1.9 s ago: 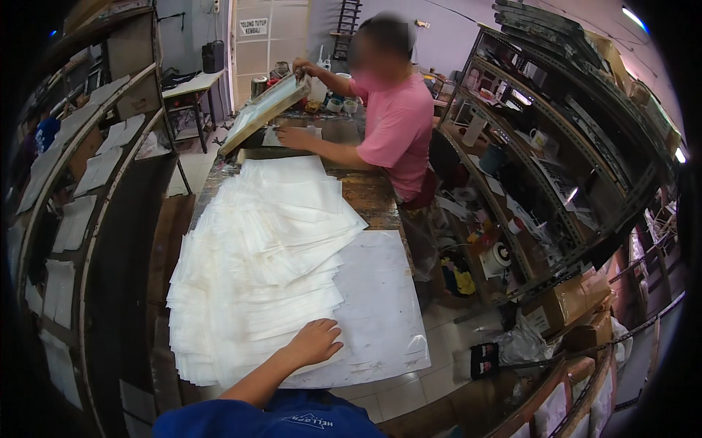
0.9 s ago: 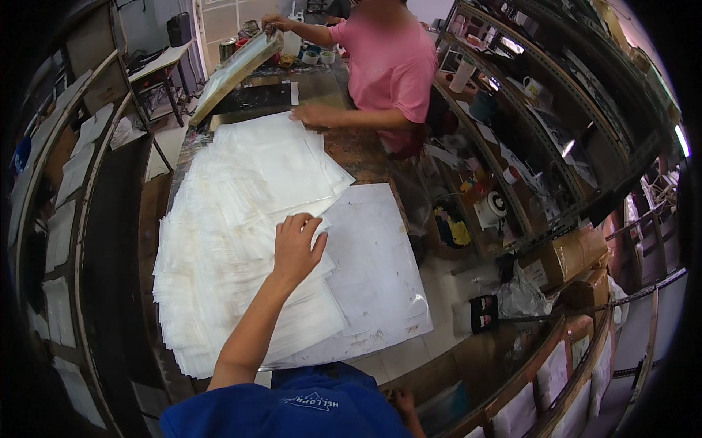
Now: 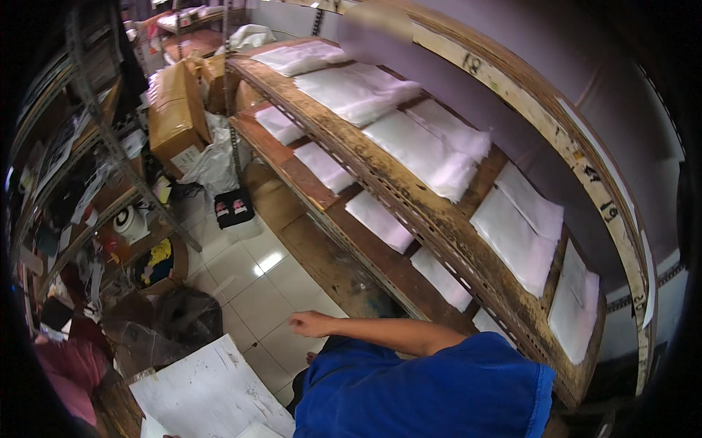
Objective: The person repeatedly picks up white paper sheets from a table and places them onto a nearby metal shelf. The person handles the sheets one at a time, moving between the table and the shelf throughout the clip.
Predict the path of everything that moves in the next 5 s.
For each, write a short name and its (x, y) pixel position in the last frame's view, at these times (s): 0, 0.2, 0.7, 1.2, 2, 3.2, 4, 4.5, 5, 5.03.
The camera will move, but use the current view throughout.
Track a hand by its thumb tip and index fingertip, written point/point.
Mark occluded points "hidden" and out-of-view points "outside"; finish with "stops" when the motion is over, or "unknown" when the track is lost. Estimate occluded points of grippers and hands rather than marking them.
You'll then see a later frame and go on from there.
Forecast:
white printed sheet: (171, 404) (183, 373) (378, 255) (514, 240) (518, 228) stops
white printed sheet: hidden hidden hidden hidden hidden (182, 436) (186, 402) (195, 351) (197, 321) (197, 321)
left hand: (177, 433)/(173, 435) (214, 381)/(209, 377) (309, 324)/(306, 314) (279, 333)/(274, 328) (271, 338)/(265, 332) (204, 435)/outside (217, 381)/(214, 382) (198, 345)/(197, 331) (178, 347)/(173, 327) (178, 346)/(173, 326)
right hand: (292, 330)/(290, 323) (254, 353)/(236, 330) (379, 250)/(373, 234) (553, 253)/(559, 247) (473, 229)/(472, 219) (261, 263)/(263, 264) (217, 370)/(206, 372) (182, 311)/(176, 312) (219, 272)/(212, 269) (219, 271)/(213, 268)

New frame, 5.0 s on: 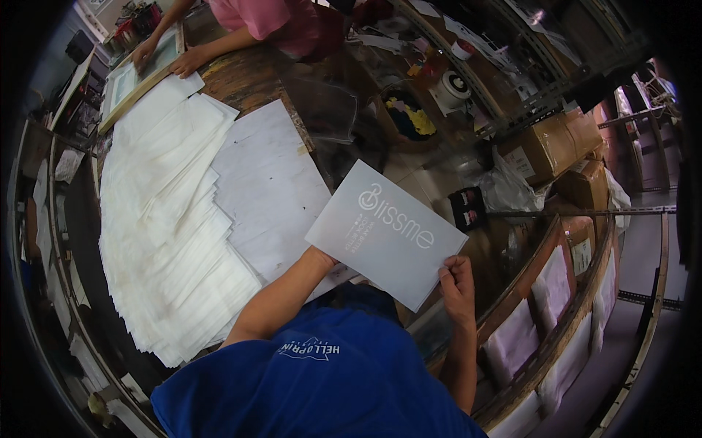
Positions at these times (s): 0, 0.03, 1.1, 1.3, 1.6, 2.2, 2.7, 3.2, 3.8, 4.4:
white printed sheet: (386, 234) (387, 235) (520, 429) outside (495, 437) hidden hidden hidden hidden (531, 437)
white printed sheet: hidden hidden hidden hidden hidden hidden (193, 130) (267, 188) (331, 229) (555, 339)
left hand: (351, 199)/(375, 195) (352, 199)/(377, 196) (364, 190)/(370, 191) (381, 193)/(386, 197) (389, 201)/(392, 203) (370, 233)/(373, 230) (203, 160)/(201, 154) (295, 233)/(294, 233) (357, 282)/(350, 278) (330, 228)/(328, 226)
right hand: (443, 271)/(447, 264) (443, 271)/(447, 264) outside outside outside (585, 337)/(587, 331) (473, 251)/(473, 239) (344, 259)/(342, 234) (382, 262)/(380, 255) (555, 375)/(559, 374)

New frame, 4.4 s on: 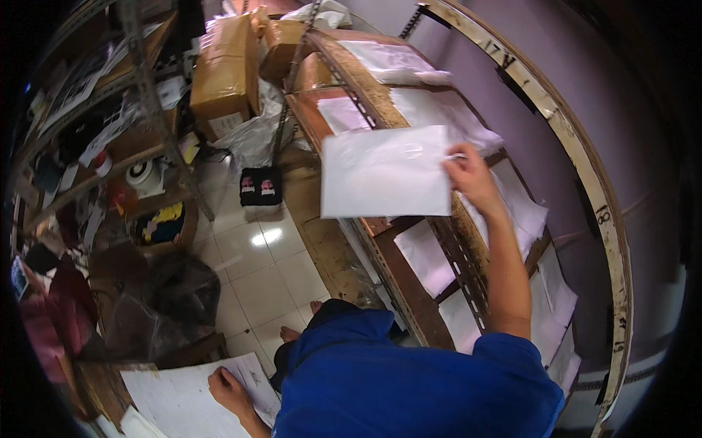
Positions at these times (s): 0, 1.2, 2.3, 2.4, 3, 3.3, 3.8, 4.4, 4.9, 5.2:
white printed sheet: (386, 172) (487, 209) stops
white printed sheet: hidden hidden outside (149, 437) (190, 400) (213, 373) (221, 340) (242, 214) (451, 91) (470, 116)
left hand: (223, 371)/(222, 371) (225, 373)/(225, 372) outside outside (230, 402)/(222, 402) (235, 370)/(232, 355) (193, 367)/(188, 345) (185, 357)/(187, 343) (183, 327)/(189, 318) (191, 294)/(197, 288)
right hand: (444, 163)/(447, 155) (413, 206)/(412, 201) (287, 287)/(292, 289) (285, 290)/(290, 292) (212, 386)/(207, 385) (203, 341)/(199, 343) (250, 292)/(246, 296) (261, 167)/(255, 155) (493, 118)/(495, 118) (499, 145)/(500, 146)

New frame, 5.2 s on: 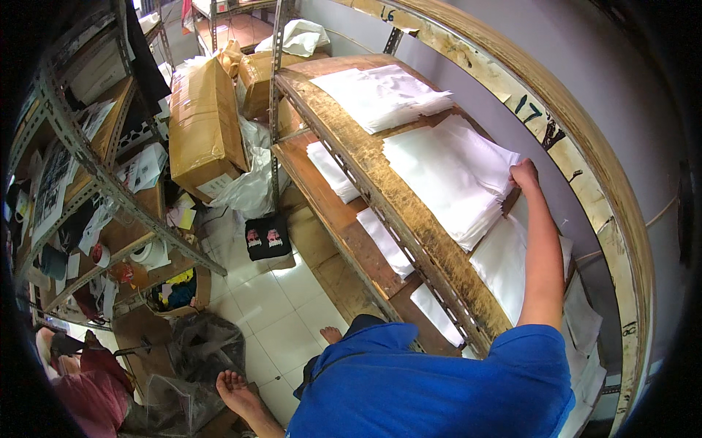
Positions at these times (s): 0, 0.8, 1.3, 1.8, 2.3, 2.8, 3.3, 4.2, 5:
white printed sheet: hidden hidden outside outside (210, 361) (419, 151) (443, 177) stops
left hand: (217, 381)/(221, 373) (240, 389)/(242, 382) outside outside (241, 395)/(238, 393) (241, 381)/(238, 378) (248, 380)/(244, 376) outside outside
right hand: (512, 169)/(514, 170) (416, 102)/(419, 103) (185, 279)/(179, 274) (236, 381)/(233, 377) (221, 367)/(214, 362) (482, 171)/(486, 163) (492, 198)/(496, 196) (251, 366)/(251, 362) (255, 371)/(255, 367)

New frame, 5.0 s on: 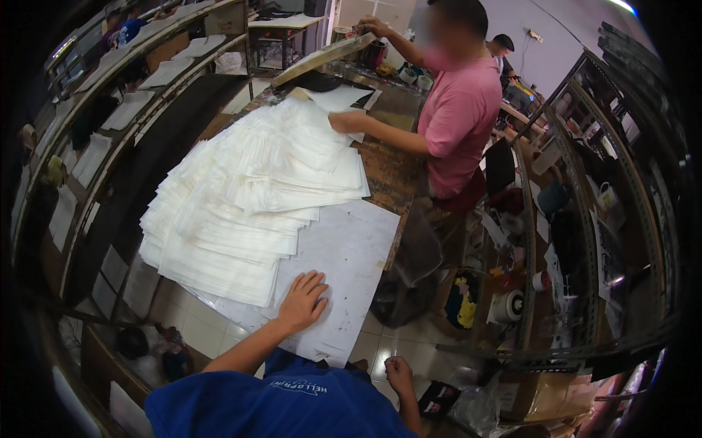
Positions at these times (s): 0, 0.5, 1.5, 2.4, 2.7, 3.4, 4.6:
white printed sheet: (338, 101) (338, 101) (340, 262) (387, 327) (403, 337) hidden hidden
left hand: (325, 301)/(325, 286) (315, 205)/(316, 189) (341, 307)/(344, 303) (368, 291)/(389, 293) (374, 298)/(393, 301) (395, 311)/(395, 311) (381, 324)/(383, 323)
right hand: (387, 362)/(388, 362) (385, 377)/(385, 378) (355, 310)/(356, 295) (423, 368)/(434, 361) (432, 376)/(440, 371) unknown

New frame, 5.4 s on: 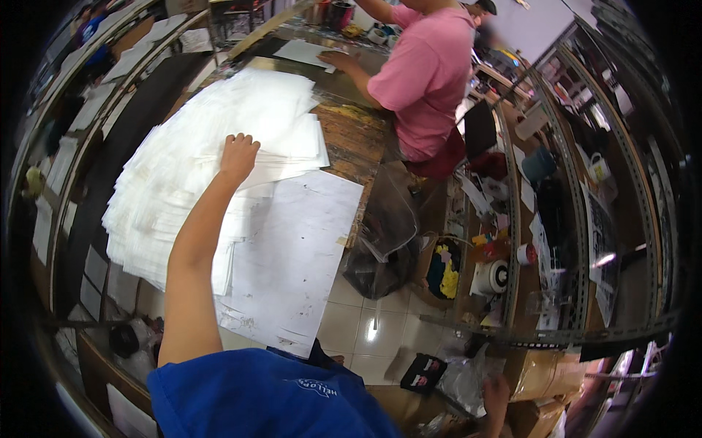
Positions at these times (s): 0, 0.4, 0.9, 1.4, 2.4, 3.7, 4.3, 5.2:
white printed sheet: (280, 134) (384, 253) (492, 407) outside hidden hidden hidden hidden
white printed sheet: hidden hidden hidden hidden hidden (298, 42) (298, 42) (307, 232)
left hand: (252, 152)/(253, 151) (365, 288)/(368, 286) (421, 369)/(430, 365) (383, 360)/(388, 354) (360, 324)/(364, 313) (282, 247)/(283, 244) (273, 195)/(273, 185) (305, 283)/(301, 285)
right hand: (485, 386)/(490, 377) (392, 319)/(403, 299) outside/(500, 437) outside (532, 416)/(536, 411) (372, 357)/(371, 363) (381, 354)/(380, 356) (344, 314)/(348, 295)

